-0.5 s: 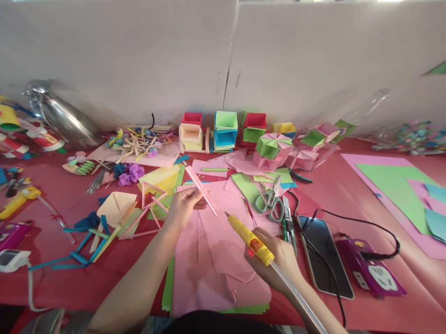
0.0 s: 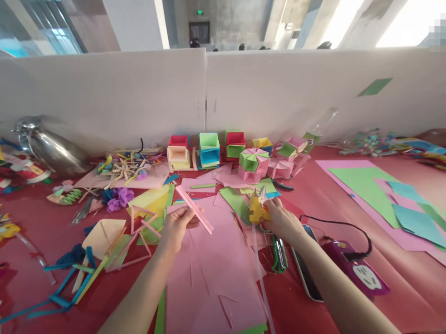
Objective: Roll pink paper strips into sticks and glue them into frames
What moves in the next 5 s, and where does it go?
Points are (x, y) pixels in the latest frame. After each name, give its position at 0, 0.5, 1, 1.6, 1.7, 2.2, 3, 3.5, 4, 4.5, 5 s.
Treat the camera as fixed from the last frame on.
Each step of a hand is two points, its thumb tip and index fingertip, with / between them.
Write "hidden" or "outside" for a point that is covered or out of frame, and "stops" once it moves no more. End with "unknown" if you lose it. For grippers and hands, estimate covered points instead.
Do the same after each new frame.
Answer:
rolled pink paper stick: (194, 209) (207, 192) (207, 195) (207, 197) (207, 197) (207, 200) (208, 205) (210, 189) (207, 176) (204, 185) (199, 183)
left hand: (196, 208)/(199, 208) (206, 190)/(209, 188) (208, 194)/(210, 195) (211, 195)/(204, 182) (211, 195)/(206, 181) (212, 198)/(214, 189) (212, 203)/(219, 190) (213, 204)/(217, 201) (206, 182)/(210, 174) (200, 181)/(202, 179) (193, 179)/(191, 171)
right hand: (268, 220)/(264, 208) (221, 210)/(224, 198) (227, 206)/(229, 211) (231, 208)/(231, 216) (231, 208)/(231, 217) (227, 212)/(226, 203) (232, 218)/(232, 212) (238, 202)/(234, 193) (235, 185)/(230, 178) (227, 194)/(227, 189) (263, 174)/(258, 166)

